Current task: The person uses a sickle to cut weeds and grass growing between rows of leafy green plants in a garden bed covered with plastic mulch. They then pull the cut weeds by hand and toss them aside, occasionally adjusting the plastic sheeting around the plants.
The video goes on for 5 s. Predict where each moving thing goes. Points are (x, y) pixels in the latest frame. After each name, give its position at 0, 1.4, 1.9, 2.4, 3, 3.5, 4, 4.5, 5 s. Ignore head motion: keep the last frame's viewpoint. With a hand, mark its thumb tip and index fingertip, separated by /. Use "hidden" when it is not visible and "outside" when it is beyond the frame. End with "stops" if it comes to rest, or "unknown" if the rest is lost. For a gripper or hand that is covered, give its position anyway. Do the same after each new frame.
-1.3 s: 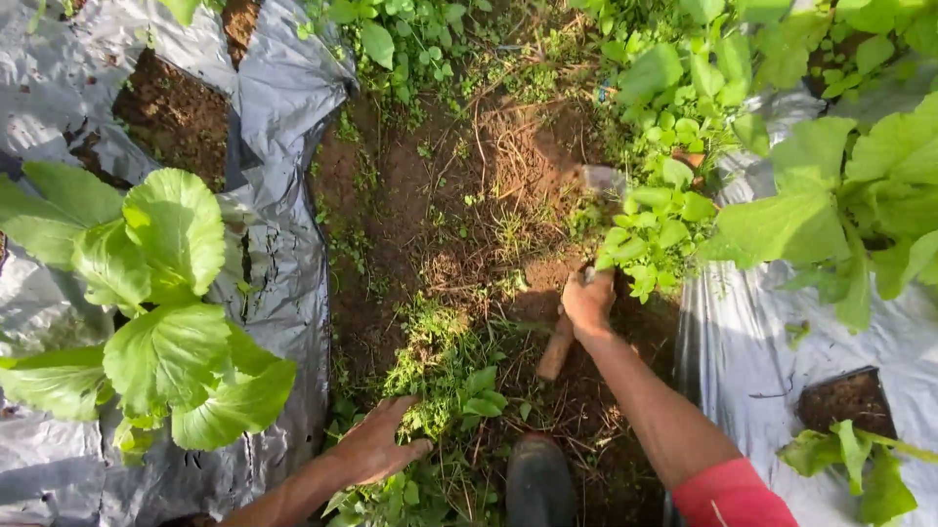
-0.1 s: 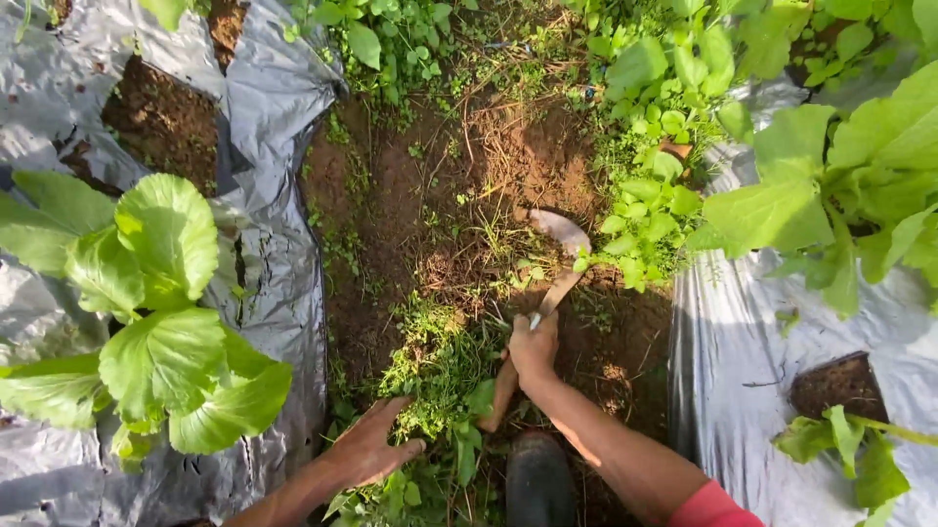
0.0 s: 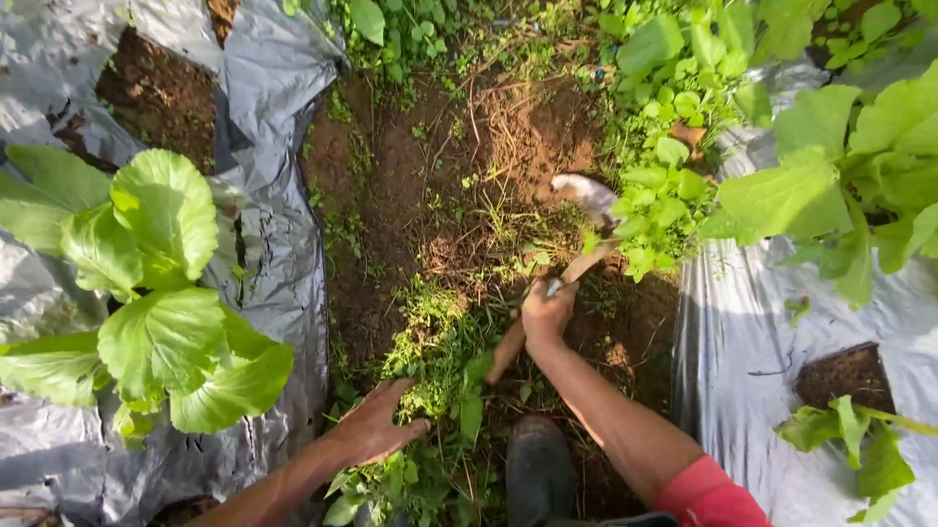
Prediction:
sickle with wooden handle: (566, 277) (509, 297) (500, 313) (506, 320) (502, 323) (520, 207) (487, 200) (488, 194) (493, 191)
left hand: (429, 423)/(416, 377) (425, 343)/(453, 287) (463, 297)/(471, 251) (492, 265)/(497, 231) (448, 267)/(453, 250) (308, 64)/(300, 48) outside outside outside
right hand: (541, 284)/(564, 278) (498, 329)/(500, 311) (490, 342)/(493, 331) (500, 349)/(501, 338) (501, 352)/(505, 350) (495, 241)/(494, 238) (480, 242)/(494, 228) (476, 224)/(493, 201) (473, 227)/(472, 211)

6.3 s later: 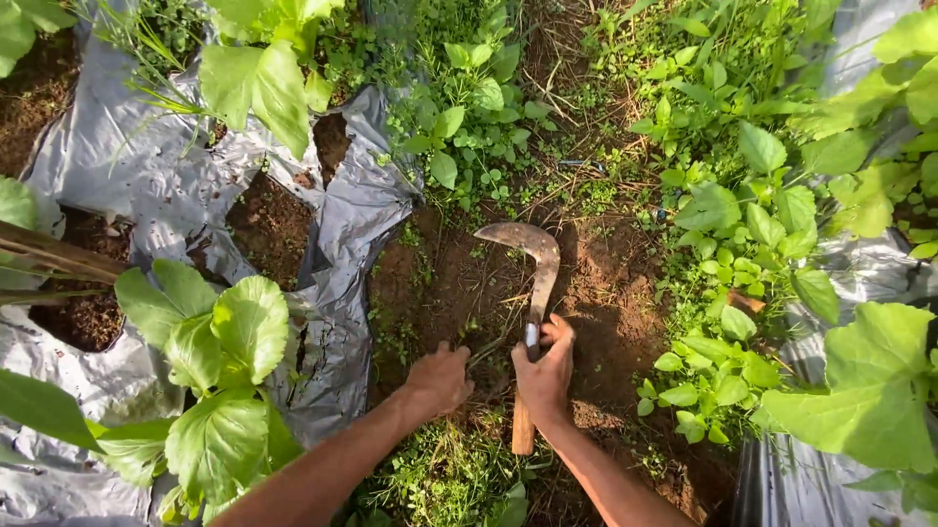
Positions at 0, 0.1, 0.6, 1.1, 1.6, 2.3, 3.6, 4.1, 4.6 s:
sickle with wooden handle: (536, 313) (526, 297) stops
large leafy mustard plant: (879, 395) (879, 395) (879, 395) (879, 395) (879, 395) outside (877, 291) (884, 291) (887, 289)
left hand: (475, 388)/(467, 362) (449, 373)/(442, 351) (477, 367)/(477, 338) (596, 310)/(580, 316) (800, 472)/(825, 472) outside outside outside outside
right hand: (520, 351)/(552, 321) (523, 337)/(544, 308) (582, 387)/(600, 353) (577, 400)/(598, 358) (679, 404)/(698, 386) outside outside outside outside

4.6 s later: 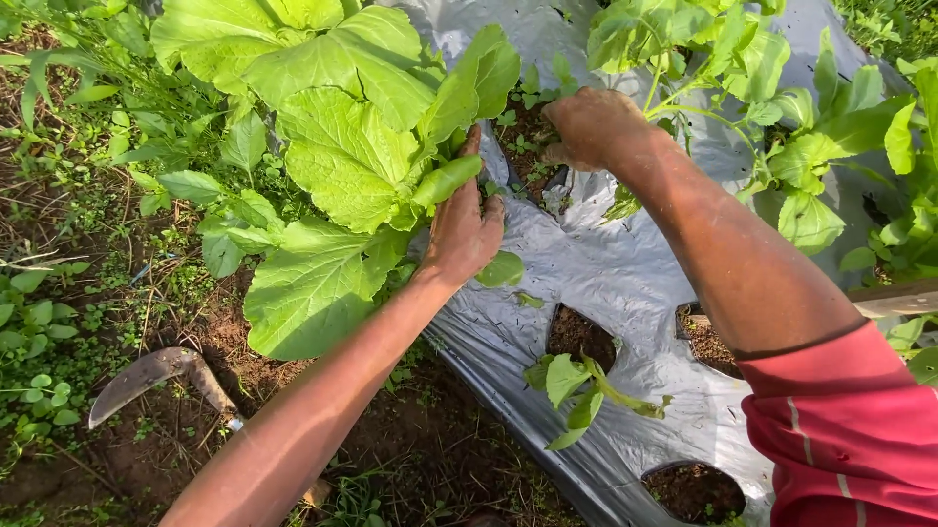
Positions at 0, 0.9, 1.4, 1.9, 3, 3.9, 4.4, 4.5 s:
handful of small green weeds: (539, 88) (534, 81) (511, 95) (515, 108) (500, 157) (541, 146) hidden hidden
left hand: (500, 201)/(475, 126) (494, 195)/(465, 132) (496, 195)/(463, 136) (492, 193)/(461, 133) (468, 236)/(496, 166) (433, 258)/(476, 174) (447, 252)/(484, 172) (449, 253)/(482, 175)
right hand: (548, 158)/(564, 134) (555, 75)/(549, 91) (527, 105)/(523, 93) (530, 125)/(519, 123) (516, 179)/(507, 140) (513, 168)/(519, 155) (503, 217)/(484, 199) (489, 220)/(475, 198)

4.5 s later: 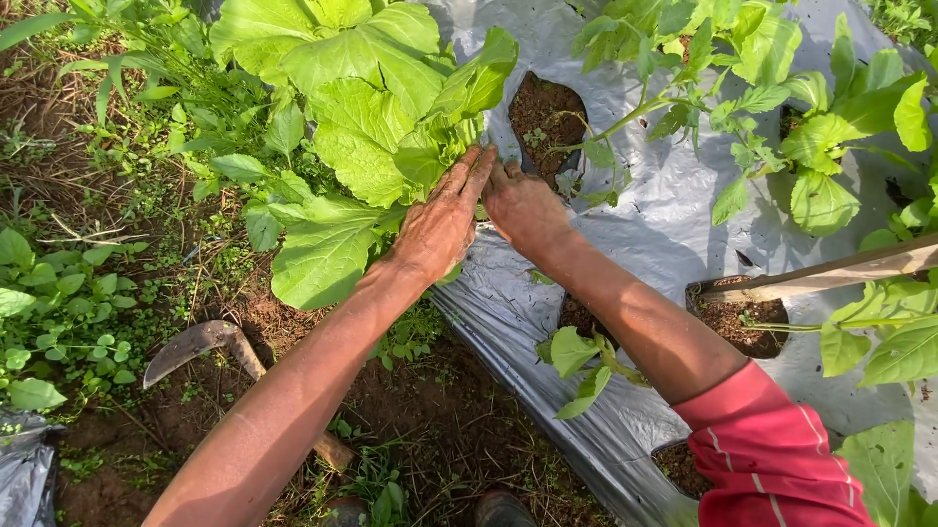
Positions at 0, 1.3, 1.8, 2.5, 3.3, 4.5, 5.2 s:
large leafy mustard plant: (388, 164) (515, 158) (547, 133) (552, 130) (555, 129) (488, 179) (488, 179)
leafy weed sprig: hidden hidden hidden hidden hidden (329, 296) (307, 328)
left hand: (462, 227)/(493, 151) (508, 155)/(482, 120) (409, 189)/(417, 169) (428, 154)/(429, 145) (436, 146)/(439, 145) (364, 337)/(381, 313) (405, 334)/(415, 322)
right hand: (502, 200)/(490, 179) (465, 295)/(429, 302) (486, 201)/(504, 137) (478, 196)/(492, 141) (483, 199)/(496, 146) (438, 289)/(426, 258) (446, 402)/(448, 390)

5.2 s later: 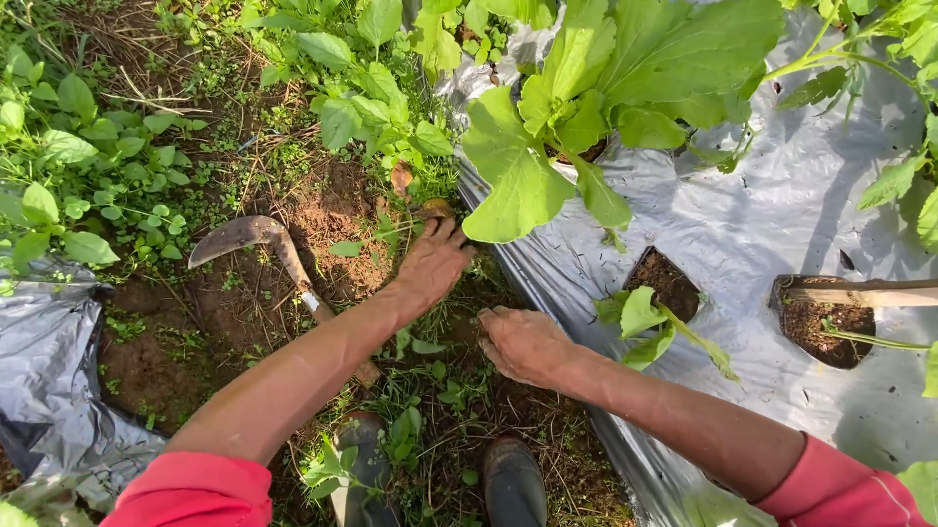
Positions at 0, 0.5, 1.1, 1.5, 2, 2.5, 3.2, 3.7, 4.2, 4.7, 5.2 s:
leafy weed sprig: (374, 237) (374, 237) (374, 237) (355, 240) (378, 280) (368, 200) (390, 248) (360, 203) (311, 198) (354, 215) (306, 219)
dry brown leaf: (435, 211) (435, 211) (435, 211) (403, 213) (422, 284) (315, 248) stops
left hand: (453, 270)/(464, 260) (452, 264)/(458, 239) (426, 297)/(443, 290) (438, 258)/(447, 236) (438, 332)/(445, 316) (452, 289)/(443, 238) (438, 319)/(447, 309) (434, 270)/(452, 261) (405, 254)/(394, 235) (432, 274)/(450, 252) (376, 245)/(381, 214)
right hand: (489, 343)/(491, 333) (492, 282)/(486, 270) (480, 253)/(478, 253) (473, 251)/(472, 253) (473, 249)/(475, 251) (475, 256)/(477, 254) (472, 255)/(473, 253) (473, 256)/(473, 254) (470, 251)/(472, 250) stops

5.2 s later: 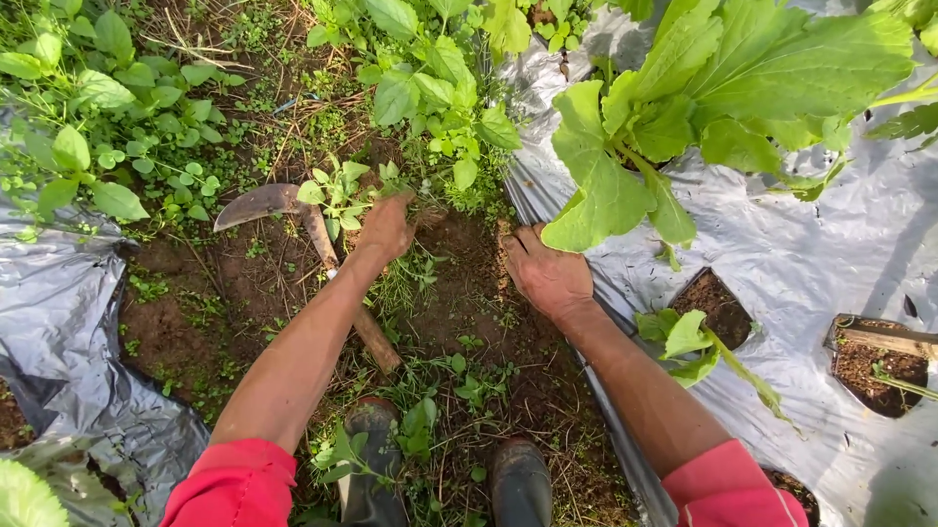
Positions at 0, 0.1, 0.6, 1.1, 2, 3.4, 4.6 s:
leafy weed sprig: (340, 195) (343, 195) (382, 205) (382, 205) (364, 229) (387, 168) (406, 186)
left hand: (410, 231)/(417, 199) (413, 234)/(418, 197) (459, 269)/(464, 243) (465, 266)/(470, 260) (447, 276)/(443, 241) (467, 229)/(475, 203) (488, 246)/(499, 199)
right hand: (509, 250)/(516, 251) (511, 251)/(515, 250) (511, 252)/(516, 250) (509, 254)/(516, 251) (538, 261)/(534, 241) (530, 215)/(530, 201) (574, 189)/(566, 190)

